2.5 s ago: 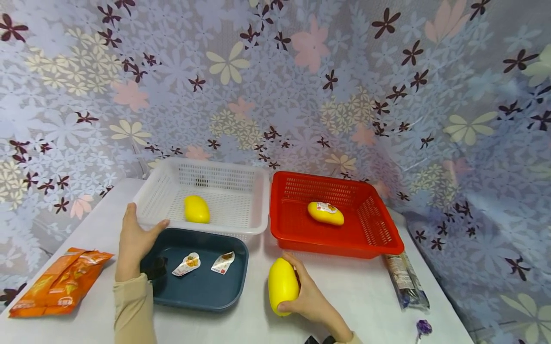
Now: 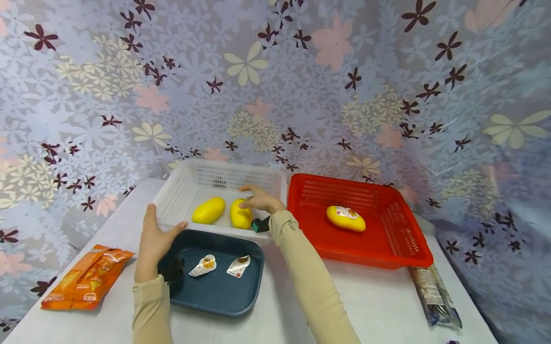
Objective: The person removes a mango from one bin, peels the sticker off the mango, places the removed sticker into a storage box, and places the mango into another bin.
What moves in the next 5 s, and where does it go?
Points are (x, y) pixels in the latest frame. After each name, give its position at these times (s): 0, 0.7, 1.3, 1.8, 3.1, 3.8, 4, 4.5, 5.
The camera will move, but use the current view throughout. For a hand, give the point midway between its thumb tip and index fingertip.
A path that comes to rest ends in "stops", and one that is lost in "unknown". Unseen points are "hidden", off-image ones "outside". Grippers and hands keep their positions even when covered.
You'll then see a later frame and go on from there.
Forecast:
left hand: (175, 213) (177, 215) (180, 219) (222, 223) (355, 206) (352, 190) (352, 194) (354, 197) (358, 202)
right hand: (246, 198) (274, 209) (325, 242) (386, 233) unknown

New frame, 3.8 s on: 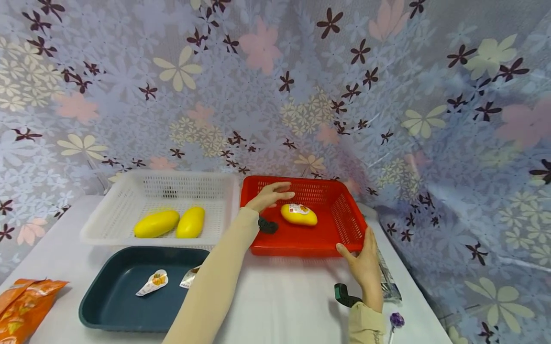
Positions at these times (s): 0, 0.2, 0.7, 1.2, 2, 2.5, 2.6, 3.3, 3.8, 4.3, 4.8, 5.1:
yellow mango: (299, 215) (299, 215) (299, 215) (299, 215) (302, 215) (302, 214) (305, 210) (311, 196) (300, 227) (277, 258) (266, 283) (263, 285)
white printed fruit sticker: (299, 208) (299, 208) (299, 208) (299, 208) (301, 209) (303, 207) (304, 203) (308, 190) (297, 223) (275, 255) (263, 279) (261, 280)
left hand: (300, 187) (301, 191) (304, 194) (308, 199) (308, 210) (311, 207) (313, 205) (317, 195) (306, 229) (283, 262) (271, 285) (269, 285)

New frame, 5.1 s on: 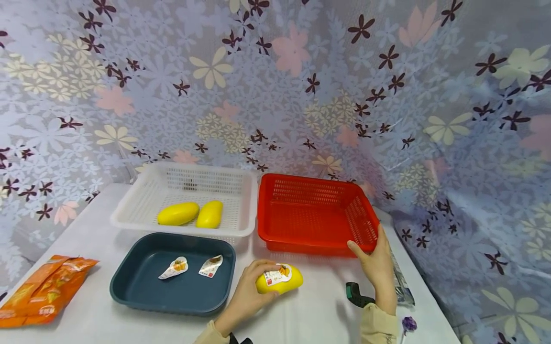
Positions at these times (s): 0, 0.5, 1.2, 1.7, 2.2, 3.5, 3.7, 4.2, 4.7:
white printed fruit sticker: (278, 274) (275, 277) (275, 278) (275, 277) (278, 278) (276, 276) (276, 275) (268, 269) (211, 267)
left hand: (286, 280) (283, 281) (280, 279) (286, 269) (286, 265) (287, 272) (286, 273) (284, 266) (223, 265)
right hand: (370, 231) (317, 249) (284, 275) (285, 274) (284, 275) (283, 275) stops

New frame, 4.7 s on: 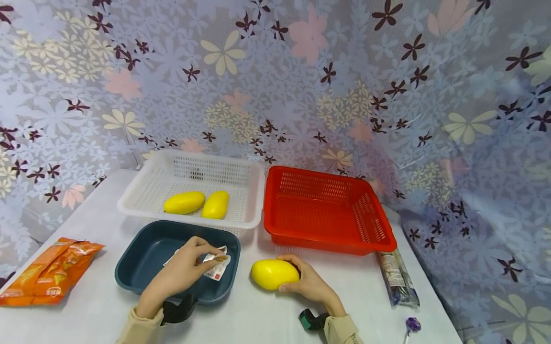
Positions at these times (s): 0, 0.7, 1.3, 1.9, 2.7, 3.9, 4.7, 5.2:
yellow mango: (275, 274) (275, 274) (275, 274) (275, 274) (275, 275) (276, 275) (271, 245) (266, 193)
white printed fruit sticker: (217, 259) (214, 271) (217, 264) (217, 287) (222, 281) stops
left hand: (229, 257) (229, 272) (233, 266) (228, 279) (234, 262) (142, 197) (148, 202) (147, 202)
right hand: (284, 271) (283, 270) (284, 271) (284, 270) (284, 271) (285, 271) (280, 242) (275, 193)

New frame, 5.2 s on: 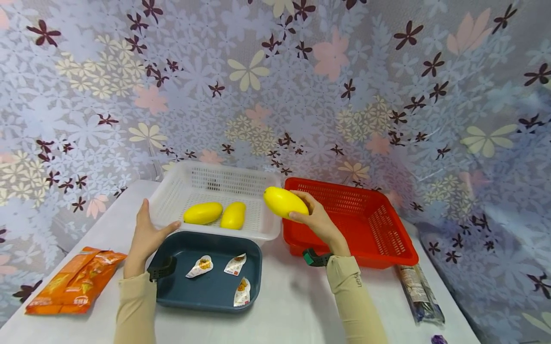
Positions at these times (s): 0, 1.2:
yellow mango: (286, 204) (212, 215)
right hand: (295, 203) (225, 210)

